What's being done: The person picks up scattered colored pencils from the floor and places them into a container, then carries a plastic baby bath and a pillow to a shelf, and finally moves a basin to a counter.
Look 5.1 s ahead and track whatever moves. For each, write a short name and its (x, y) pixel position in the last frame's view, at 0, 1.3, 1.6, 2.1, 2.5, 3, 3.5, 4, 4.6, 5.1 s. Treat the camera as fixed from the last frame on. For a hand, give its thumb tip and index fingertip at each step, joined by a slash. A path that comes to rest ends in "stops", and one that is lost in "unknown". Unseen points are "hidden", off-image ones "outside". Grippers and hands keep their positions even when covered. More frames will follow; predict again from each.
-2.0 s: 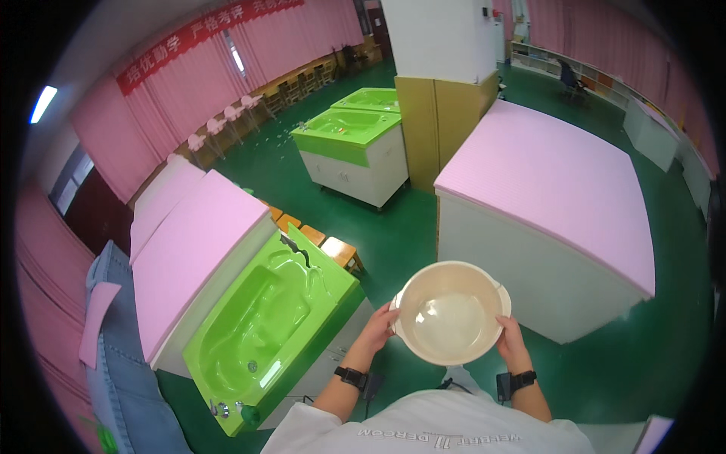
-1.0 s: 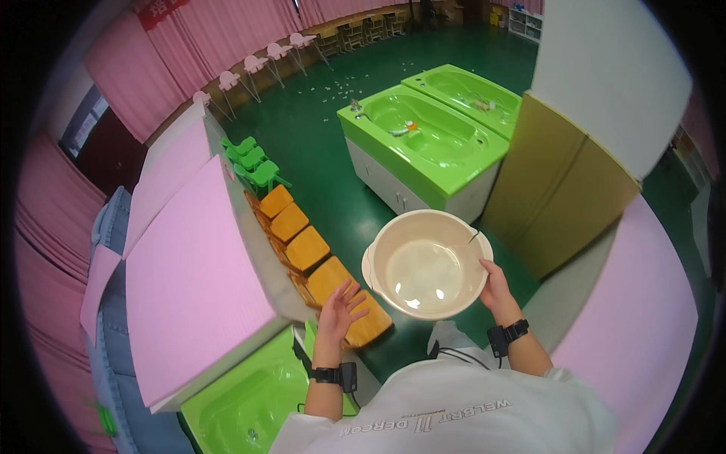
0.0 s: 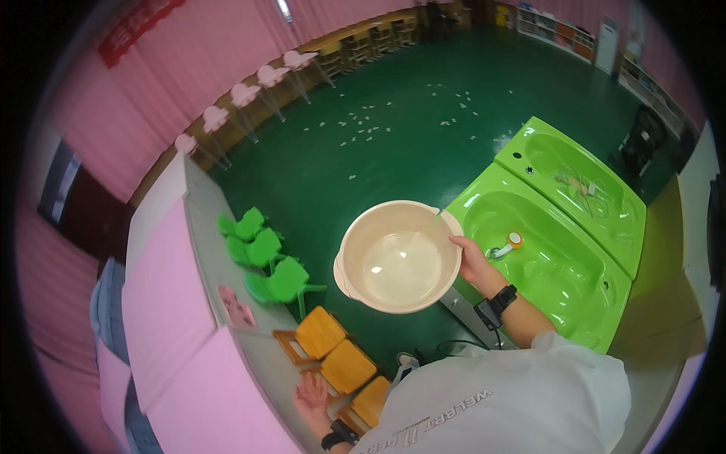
beige plastic basin: (399, 257) (450, 96) (480, 88) (494, 56) (508, 52) (523, 44) (520, 32) (527, 33) (530, 24) (537, 25)
left hand: (294, 387)/(302, 377) (367, 94)/(373, 96) (423, 66)/(428, 69) (428, 58)/(432, 59) (460, 45)/(464, 47) (479, 36)/(482, 38) (469, 38)/(471, 39) (491, 24)/(493, 26) (490, 27)/(492, 28) (507, 18)/(508, 19)
right hand: (452, 237)/(441, 235) (471, 100)/(471, 102) (494, 93)/(494, 95) (510, 59)/(509, 60) (520, 54)/(519, 56) (533, 47)/(533, 49) (530, 33)/(529, 34) (535, 33)/(534, 35) (538, 24)/(537, 26) (543, 25)/(543, 26)

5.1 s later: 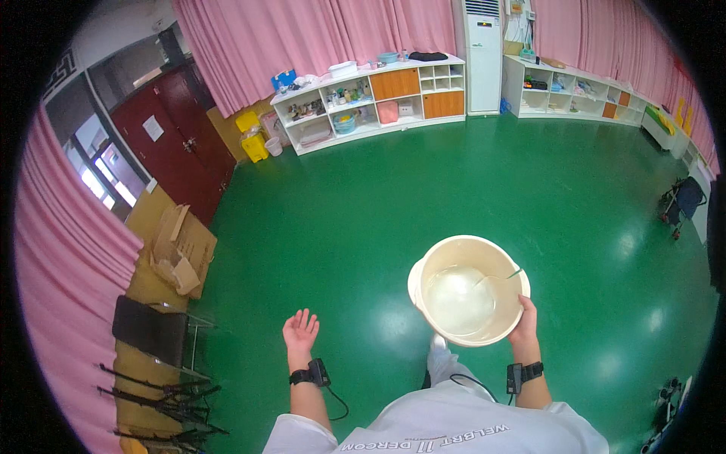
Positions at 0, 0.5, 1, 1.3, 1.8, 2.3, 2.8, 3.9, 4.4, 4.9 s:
beige plastic basin: (468, 291) (395, 149) (378, 112) (386, 92) (385, 67) (382, 56) (364, 53) (342, 65) (340, 60) (340, 60)
left hand: (291, 322)/(297, 316) (297, 240)/(302, 237) (299, 176)/(302, 176) (318, 126)/(321, 126) (317, 119)/(319, 119) (316, 112)/(317, 113) (320, 99)/(321, 100) (305, 105)/(306, 106) (308, 104)/(308, 105) (340, 96)/(339, 96)
right hand: (518, 295)/(506, 289) (441, 157)/(432, 159) (410, 116)/(405, 119) (414, 100)/(411, 103) (408, 72)/(407, 75) (401, 60)/(400, 62) (379, 52)/(376, 54) (356, 64)/(356, 67) (358, 61)/(359, 59) (342, 82)/(341, 84)

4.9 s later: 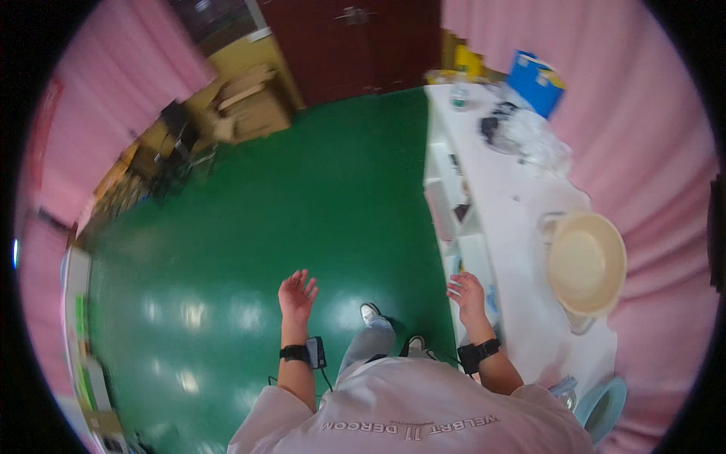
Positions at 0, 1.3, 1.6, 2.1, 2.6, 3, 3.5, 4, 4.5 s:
left hand: (290, 280)/(299, 275) (172, 394)/(174, 390) (170, 400)/(173, 399) (175, 410)/(177, 409) (130, 404)/(133, 404) (129, 414)/(132, 415) (126, 425)/(126, 425) (117, 431)/(118, 431) (128, 447)/(130, 448)
right hand: (462, 278)/(460, 275) (177, 252)/(177, 256) (139, 252)/(140, 255) (119, 293)/(121, 295) (103, 313)/(105, 314) (92, 337)/(93, 339) (88, 362)/(89, 364) (88, 355)/(89, 356) (83, 366)/(84, 366)

